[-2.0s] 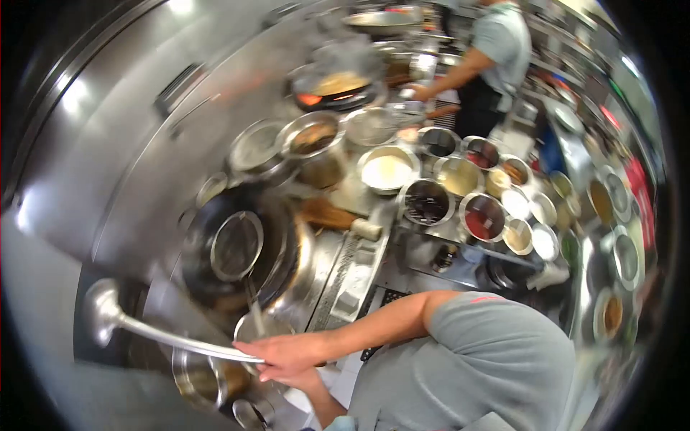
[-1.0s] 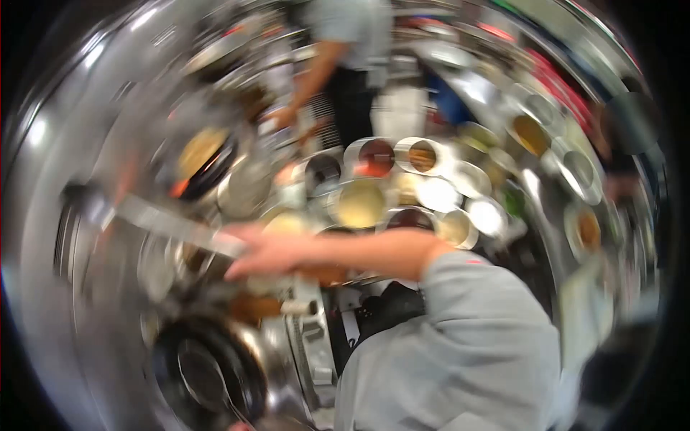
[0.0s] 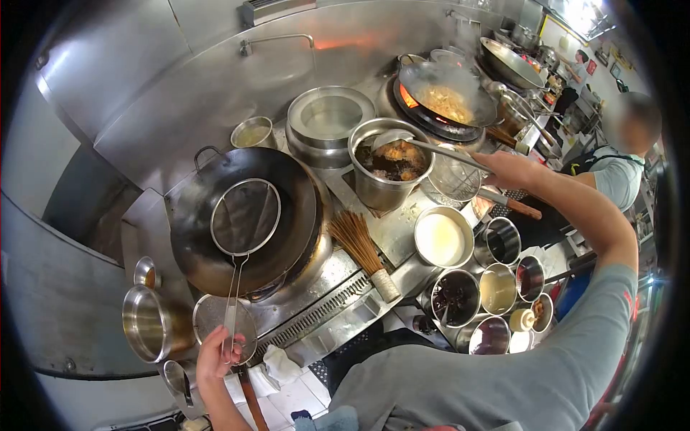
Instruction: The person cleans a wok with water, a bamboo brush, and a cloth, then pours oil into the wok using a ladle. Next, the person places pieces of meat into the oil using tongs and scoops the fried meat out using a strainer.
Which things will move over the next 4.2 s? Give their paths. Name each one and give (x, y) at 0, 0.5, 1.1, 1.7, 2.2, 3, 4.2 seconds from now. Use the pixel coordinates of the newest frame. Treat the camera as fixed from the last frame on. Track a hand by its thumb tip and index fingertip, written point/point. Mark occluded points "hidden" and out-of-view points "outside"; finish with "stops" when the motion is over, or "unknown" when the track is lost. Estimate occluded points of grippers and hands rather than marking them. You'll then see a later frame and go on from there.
steel ladle with wooden handle: (442, 152) (450, 183) (444, 195) (448, 199) (450, 203) (332, 263) (450, 202)
mesh strainer with metal handle: (245, 219) (237, 214) (218, 219) (212, 227) (204, 243) (229, 268) (211, 234)
batch of fried meat pieces: (397, 154) (387, 167) (382, 160) (389, 161) (394, 160) (281, 193) (253, 233)
left hand: (224, 330)/(232, 327) (228, 340)/(232, 336) (221, 370)/(226, 364) (218, 377)/(223, 372) (207, 381)/(213, 375) (215, 358)/(220, 354) (203, 351)/(203, 346)
right hand: (487, 185)/(474, 154) (473, 200)/(478, 202) (464, 198)/(458, 209) (470, 202)/(462, 211) (477, 200)/(463, 208) (371, 256)/(347, 270) (459, 245)/(454, 222)

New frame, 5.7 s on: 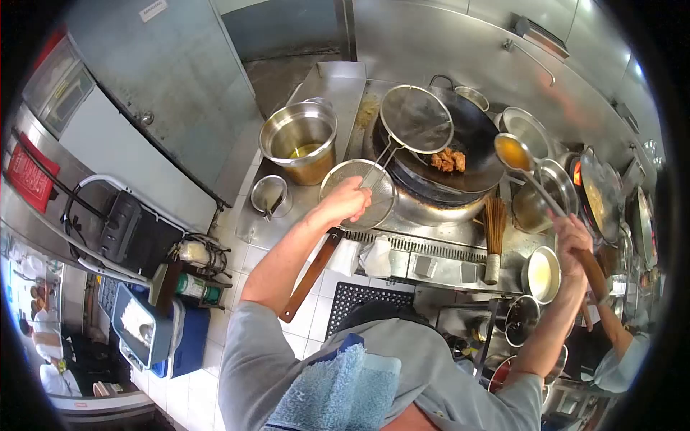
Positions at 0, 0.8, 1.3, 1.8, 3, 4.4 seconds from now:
steel ladle with wooden handle: (544, 196) (564, 208) (574, 222) (582, 219) (554, 207) (555, 190)
mesh strainer with metal handle: (416, 121) (417, 109) (310, 92) (295, 114) stops
left hand: (371, 190)/(367, 193) (370, 182)/(364, 179) (278, 189)/(278, 191) (250, 201)/(257, 205) (370, 317)/(357, 326) (395, 260)/(378, 244)
right hand: (573, 214)/(552, 210) (563, 237)/(562, 226) (575, 235)/(574, 240) (595, 224)/(582, 222) (546, 239)/(548, 221) (580, 199)/(556, 196)

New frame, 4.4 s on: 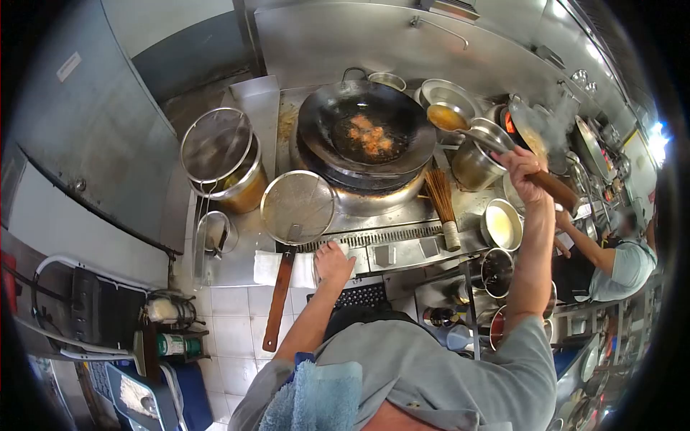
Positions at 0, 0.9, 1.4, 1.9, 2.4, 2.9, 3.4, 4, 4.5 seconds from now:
steel ladle with wooden handle: (491, 145) (512, 159) (520, 171) (531, 164) (492, 154) (445, 169) (528, 172) (521, 169) (531, 154)
crumpled white cloth: (339, 254) (371, 189) (374, 179) (373, 215) (348, 296) (338, 312) (343, 302) (338, 308) (337, 304)
left hand: (353, 259)/(331, 249) (358, 178)/(377, 182) (371, 164)/(380, 167) (371, 201)/(380, 203) (354, 287)/(355, 283) (348, 304)/(339, 297) (355, 296)/(336, 286) (351, 302)/(333, 292) (347, 300)/(329, 287)
right hand: (518, 146)/(494, 150) (523, 179)/(517, 175) (522, 183)/(524, 185) (544, 163)/(536, 166) (519, 155)/(498, 157) (453, 207)/(449, 187) (527, 188)/(529, 188) (535, 164)/(535, 172) (548, 153)/(527, 154)

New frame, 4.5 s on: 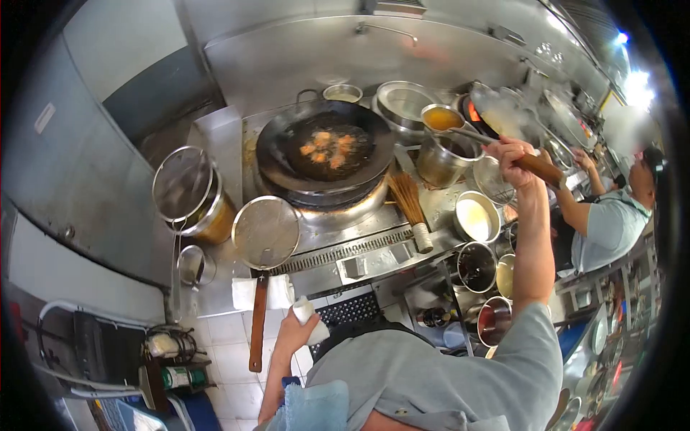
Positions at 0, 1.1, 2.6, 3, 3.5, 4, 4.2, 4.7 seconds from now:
steel ladle with wooden handle: (485, 140) (448, 148) (484, 139) (416, 157) (414, 154) (491, 157) (483, 158) (481, 153)
crumpled white cloth: (310, 321) (326, 314) (314, 318) (306, 316) (310, 317) (321, 302) (326, 301) (319, 307)
left hand: (317, 316)/(300, 305) (333, 310)/(316, 301) (321, 312)/(300, 303) (312, 314)/(293, 301) (317, 312)/(302, 302) (329, 296)/(309, 286) (335, 295)/(316, 286) (329, 301)/(308, 291)
right hand: (503, 135)/(481, 141) (456, 175)/(452, 165) (503, 131)/(481, 139) (436, 151)/(424, 158) (427, 189)/(422, 171) (498, 174)/(499, 172) (482, 166)/(487, 169) (496, 148)/(498, 155)

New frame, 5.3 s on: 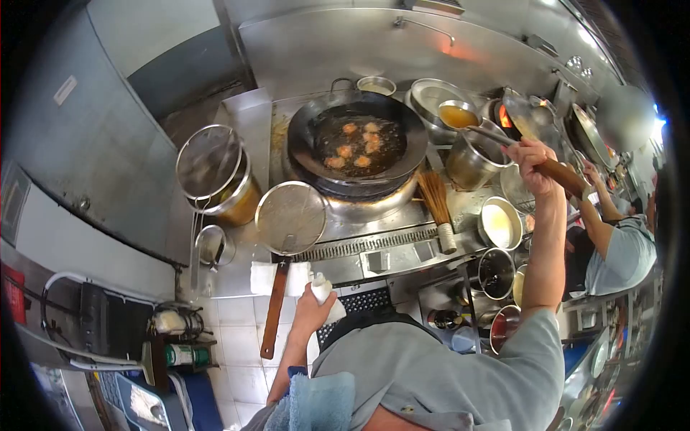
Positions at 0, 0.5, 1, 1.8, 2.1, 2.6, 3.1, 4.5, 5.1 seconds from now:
steel ladle with wooden handle: (501, 140) (429, 165) (522, 160) (524, 162) (525, 149) (459, 161) (403, 189) (288, 287) (288, 287)
mesh skimmer with wooden handle: (290, 219) (290, 219) (290, 219) (290, 219) (290, 219) (291, 218) (290, 208) (373, 147) (348, 155)
crumpled white cloth: (327, 295) (325, 302) (349, 271) (357, 264) (355, 270) stops
left hand: (335, 294)/(314, 284) (332, 297)/(312, 289) (358, 268)/(341, 261) (365, 261)/(347, 257) (347, 271)/(316, 256) (264, 324)/(267, 332) (269, 342)/(267, 339) (292, 215)/(294, 194) (269, 229)/(272, 206)
right hand: (526, 137)/(502, 142) (440, 186)/(437, 179) (524, 186)/(521, 170) (539, 161)/(538, 166) (548, 154)/(532, 155) (478, 166)/(465, 169) (401, 229)/(407, 199) (415, 347)/(423, 333) (407, 376)/(416, 364)

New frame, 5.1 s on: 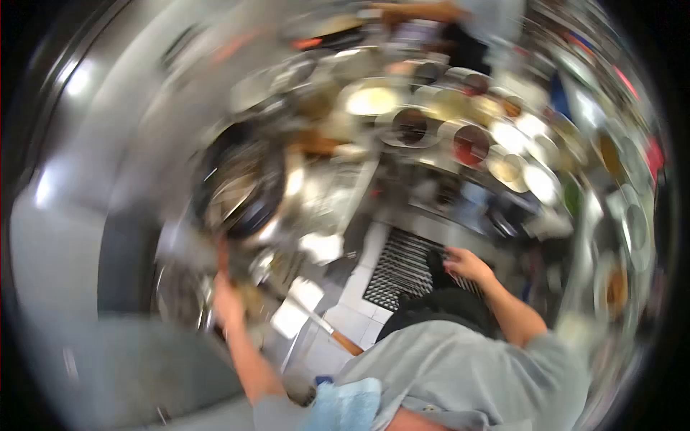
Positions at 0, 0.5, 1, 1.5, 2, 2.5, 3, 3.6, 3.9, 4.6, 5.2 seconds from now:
steel bowl of raw meat: hidden (606, 360) (583, 326) (389, 282) (326, 389) outside (277, 365) (257, 233) (240, 231) (256, 251) (234, 226)
metal tongs: (244, 338) (244, 338) (244, 338) (244, 338) (244, 338) (247, 337) (324, 225) (285, 191) (247, 164) (203, 168) (230, 180)
small piece of raw meat: hidden hidden hidden hidden hidden hidden hidden (265, 222) (237, 199) (210, 188) (182, 197)

